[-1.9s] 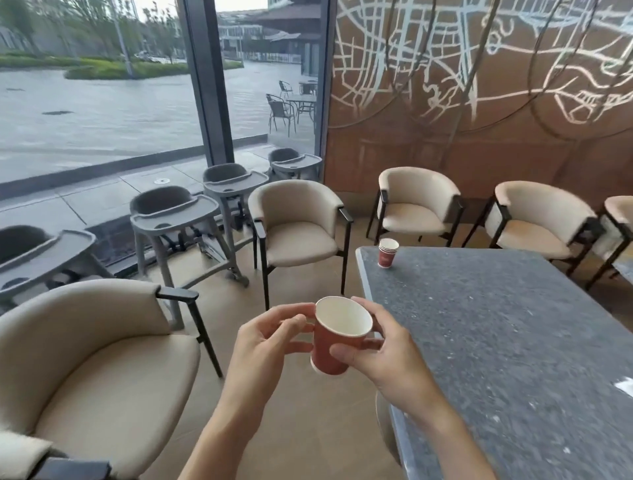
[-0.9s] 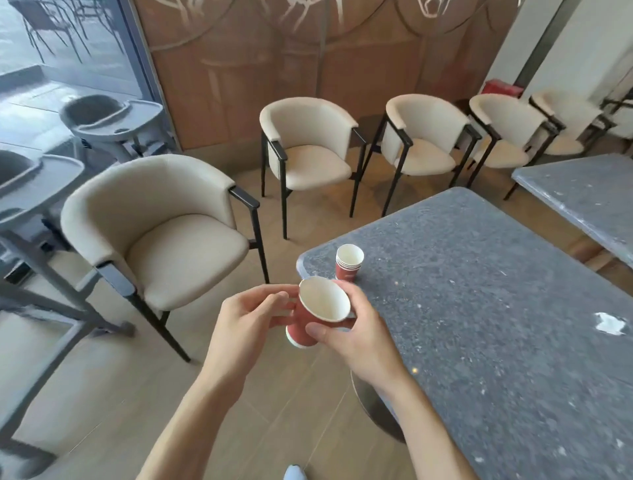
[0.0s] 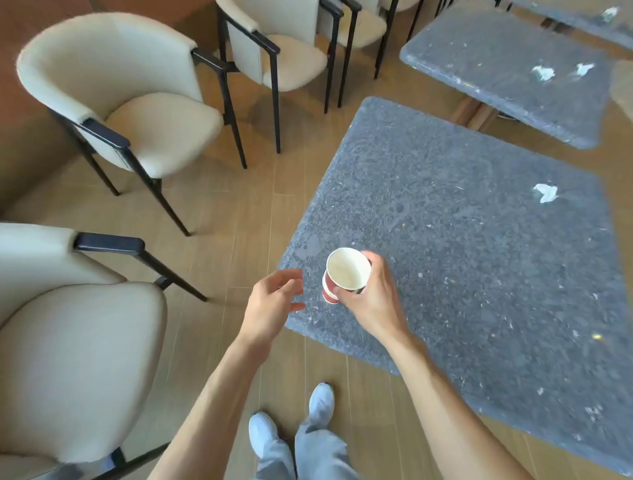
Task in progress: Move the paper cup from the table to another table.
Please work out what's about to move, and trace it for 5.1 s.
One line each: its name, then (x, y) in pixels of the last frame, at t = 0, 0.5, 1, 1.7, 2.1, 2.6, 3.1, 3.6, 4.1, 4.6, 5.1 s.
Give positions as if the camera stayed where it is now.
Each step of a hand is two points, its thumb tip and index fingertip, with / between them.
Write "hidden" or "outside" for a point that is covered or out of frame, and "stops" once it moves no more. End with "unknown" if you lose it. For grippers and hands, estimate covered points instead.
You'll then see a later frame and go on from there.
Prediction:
red paper cup: (346, 272) (346, 278) (344, 278) (385, 282) hidden hidden hidden hidden hidden hidden hidden
left hand: (293, 284)/(304, 277) (335, 270)/(325, 267) (337, 273)/(340, 278) (599, 245)/(614, 250) unknown
right hand: (331, 289)/(360, 255) (331, 300)/(364, 265) (356, 277)/(353, 276) outside/(622, 263) unknown

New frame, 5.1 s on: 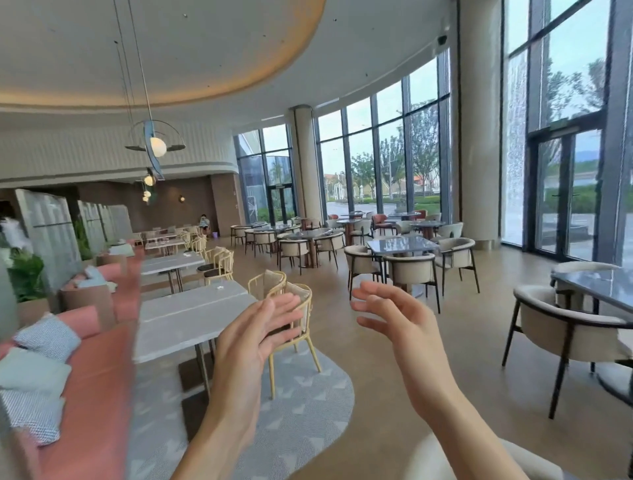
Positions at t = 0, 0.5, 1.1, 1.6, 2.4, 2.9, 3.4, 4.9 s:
left hand: (269, 307)/(294, 300) (281, 258)/(291, 260) (299, 244)/(306, 245) (327, 237)/(332, 237) (320, 229)/(324, 228) (317, 228)/(319, 230) (309, 224)/(311, 225) (288, 219)/(289, 220)
right hand: (368, 300)/(358, 289) (338, 268)/(332, 264) (337, 249)/(333, 247) (353, 237)/(350, 235) (337, 227)/(335, 226) (330, 228)/(328, 228) (319, 226)/(318, 226) (296, 221)/(295, 221)

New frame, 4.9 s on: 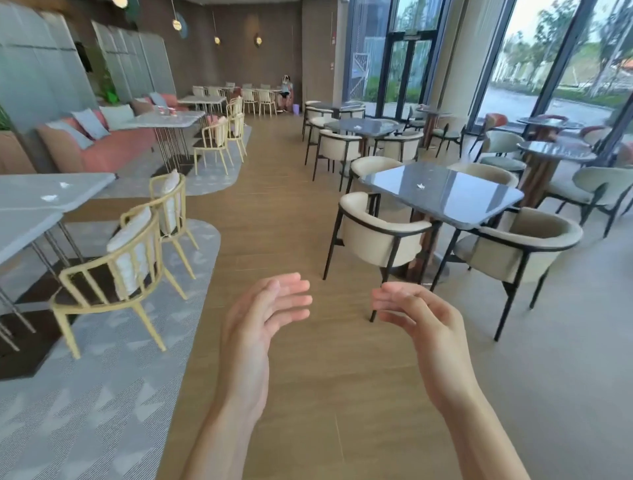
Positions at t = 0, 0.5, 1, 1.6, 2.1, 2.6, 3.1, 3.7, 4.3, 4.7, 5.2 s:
left hand: (273, 285)/(297, 281) (296, 147)/(306, 151) (295, 100)/(302, 104) (287, 91)/(292, 95) (289, 95)/(292, 97) (282, 95)/(286, 95) (281, 86)/(284, 87) (279, 86)/(281, 86) (267, 85)/(270, 87) (270, 83)/(273, 85) (277, 80)/(279, 80)
right hand: (399, 294)/(381, 293) (357, 155)/(348, 155) (338, 108)/(331, 109) (320, 98)/(316, 99) (315, 99)/(311, 99) (304, 97)/(301, 98) (301, 90)/(299, 90) (294, 88)/(293, 89) (282, 90)/(280, 91) (284, 87)/(282, 87) (288, 80)/(287, 81)

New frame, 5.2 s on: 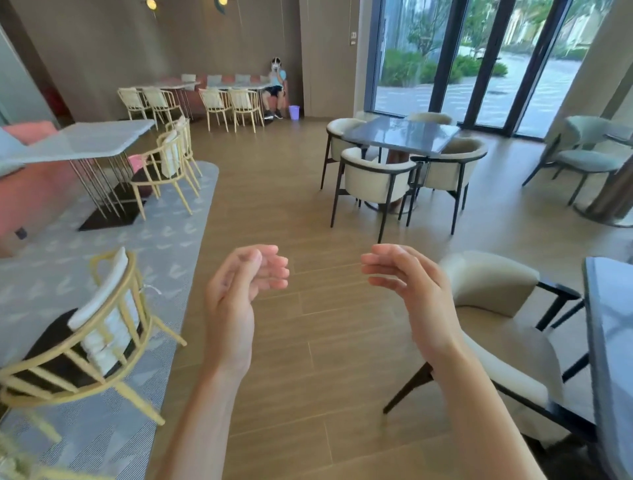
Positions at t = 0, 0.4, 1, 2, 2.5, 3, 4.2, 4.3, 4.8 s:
left hand: (254, 255)/(277, 256) (302, 169)/(313, 171) (385, 122)/(392, 126) (476, 70)/(482, 73) (524, 74)/(530, 76) (553, 75)/(557, 77) (629, 77)/(631, 78) (629, 82)/outside outside
right hand: (394, 250)/(369, 253) (377, 175)/(366, 180) (437, 133)/(429, 134) (508, 83)/(504, 83) (557, 83)/(553, 82) (585, 84)/(581, 83) outside outside outside

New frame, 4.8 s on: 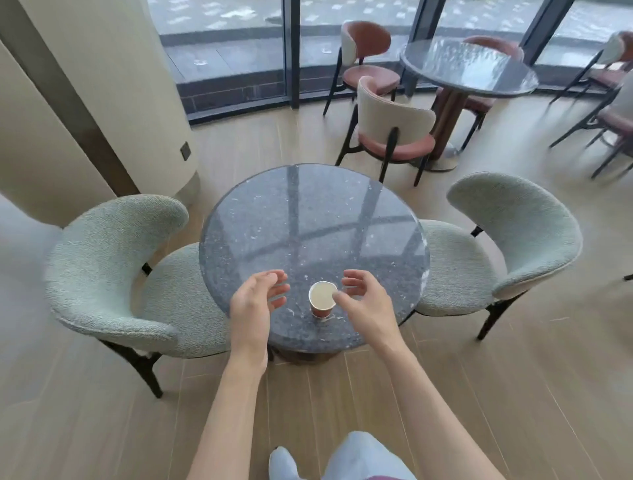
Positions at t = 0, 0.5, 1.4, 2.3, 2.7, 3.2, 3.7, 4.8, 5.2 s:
red paper cup: (322, 299) (322, 301) (360, 265) outside hidden hidden hidden hidden hidden
left hand: (271, 278)/(285, 276) (302, 272)/(307, 271) (347, 241)/(359, 243) outside unknown
right hand: (335, 293)/(342, 274) (316, 305)/(330, 274) (339, 254)/(376, 249) outside unknown

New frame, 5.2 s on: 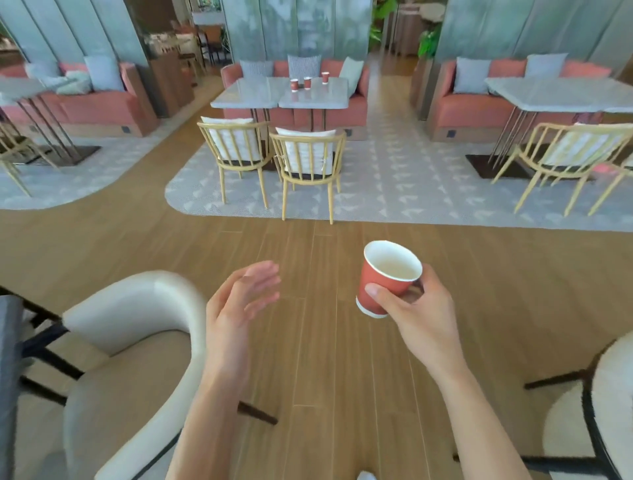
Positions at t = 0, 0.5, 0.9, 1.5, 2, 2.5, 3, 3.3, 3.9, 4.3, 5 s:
red paper cup: (387, 278) (309, 171) (239, 121) (135, 104) (58, 103) outside outside outside outside outside outside
left hand: (247, 278)/(271, 269) (240, 177)/(253, 171) (163, 124)/(175, 120) (75, 113)/(82, 113) (11, 114)/(14, 113) outside outside outside outside outside outside
right hand: (369, 292)/(389, 268) (298, 183)/(310, 166) (230, 131)/(239, 114) (133, 112)/(132, 100) (54, 106)/(55, 103) outside outside outside outside outside outside

